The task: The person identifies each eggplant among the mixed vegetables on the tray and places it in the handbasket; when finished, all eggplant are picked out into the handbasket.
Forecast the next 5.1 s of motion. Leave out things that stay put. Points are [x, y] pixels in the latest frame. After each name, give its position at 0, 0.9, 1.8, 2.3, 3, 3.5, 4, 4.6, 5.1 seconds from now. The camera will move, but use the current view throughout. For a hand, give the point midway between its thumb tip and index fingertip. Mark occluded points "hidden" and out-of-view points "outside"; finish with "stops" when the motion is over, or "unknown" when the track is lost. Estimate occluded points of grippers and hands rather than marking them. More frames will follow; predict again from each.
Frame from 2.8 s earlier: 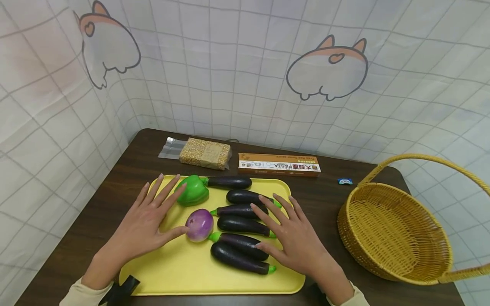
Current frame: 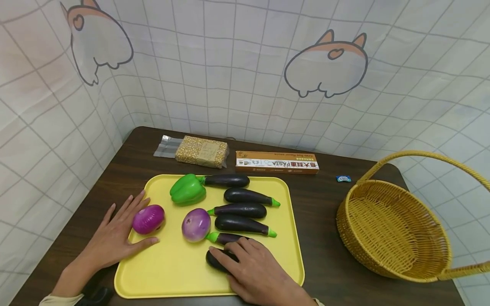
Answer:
dark purple eggplant: [234, 264] [233, 266] [242, 262] [252, 256] [265, 247] [281, 237] [302, 223] [319, 214] [328, 208]
right hand: [219, 257] [219, 254] [223, 250] [235, 244] [248, 231] [264, 224] [285, 210] [301, 201] [312, 197]

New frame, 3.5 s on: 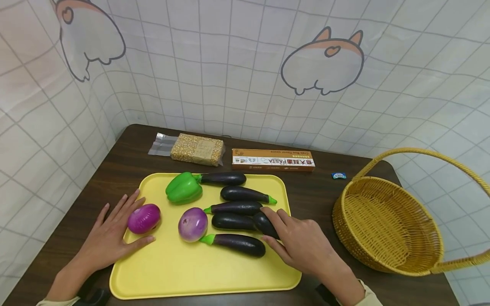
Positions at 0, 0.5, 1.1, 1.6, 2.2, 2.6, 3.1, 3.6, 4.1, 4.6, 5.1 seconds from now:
dark purple eggplant: [279, 235] [300, 221] [316, 211] [325, 206] [347, 195] [361, 191] [372, 191] [383, 191] [389, 192] [393, 196] [395, 199]
right hand: [261, 222] [283, 208] [298, 199] [309, 195] [331, 183] [346, 179] [357, 179] [367, 178] [374, 178] [377, 182] [380, 184]

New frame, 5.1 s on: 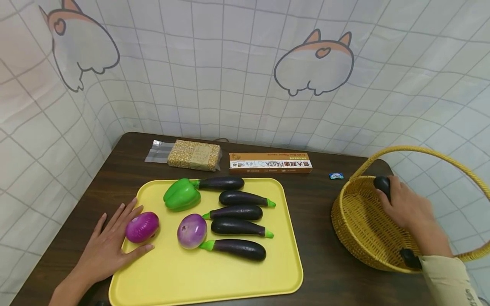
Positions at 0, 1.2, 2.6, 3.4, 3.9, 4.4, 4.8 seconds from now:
dark purple eggplant: [392, 197] [393, 206] [388, 211] stops
right hand: [376, 183] [376, 194] [373, 196] [371, 190] [361, 186] [345, 186] [320, 189]

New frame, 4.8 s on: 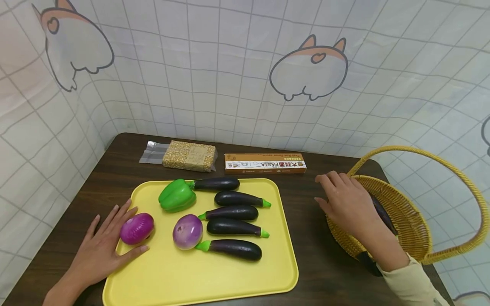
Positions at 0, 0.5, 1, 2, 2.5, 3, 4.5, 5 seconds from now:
dark purple eggplant: [232, 248] [232, 248] [232, 248] [231, 248] [228, 251] [226, 257] [261, 231] [286, 211]
right hand: [314, 189] [279, 206] [255, 220] [229, 245] [224, 249] [221, 252] [256, 224] [280, 205]

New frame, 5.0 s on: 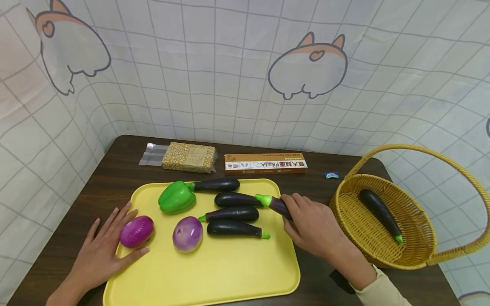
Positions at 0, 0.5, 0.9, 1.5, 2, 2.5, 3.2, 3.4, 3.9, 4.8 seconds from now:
dark purple eggplant: [287, 212] [307, 197] [323, 189] [343, 187] [362, 192] [375, 197] [375, 202] [374, 204] [371, 210] [375, 216]
right hand: [281, 205] [301, 193] [314, 186] [333, 184] [350, 188] [365, 193] [367, 198] [364, 202] [362, 204] [354, 200]

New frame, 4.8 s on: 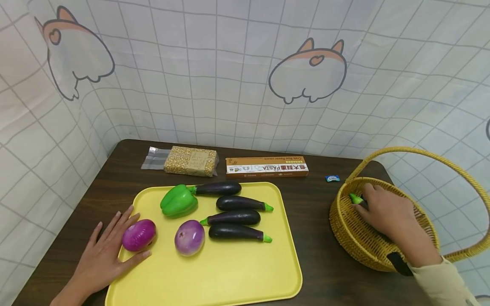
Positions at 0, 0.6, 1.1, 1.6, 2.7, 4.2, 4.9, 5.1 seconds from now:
dark purple eggplant: [237, 232] [237, 232] [237, 232] [237, 232] [234, 243] [257, 236] [282, 215] [291, 209]
right hand: [355, 203] [321, 205] [279, 213] [244, 229] [224, 238] [240, 228] [266, 206] [274, 200]

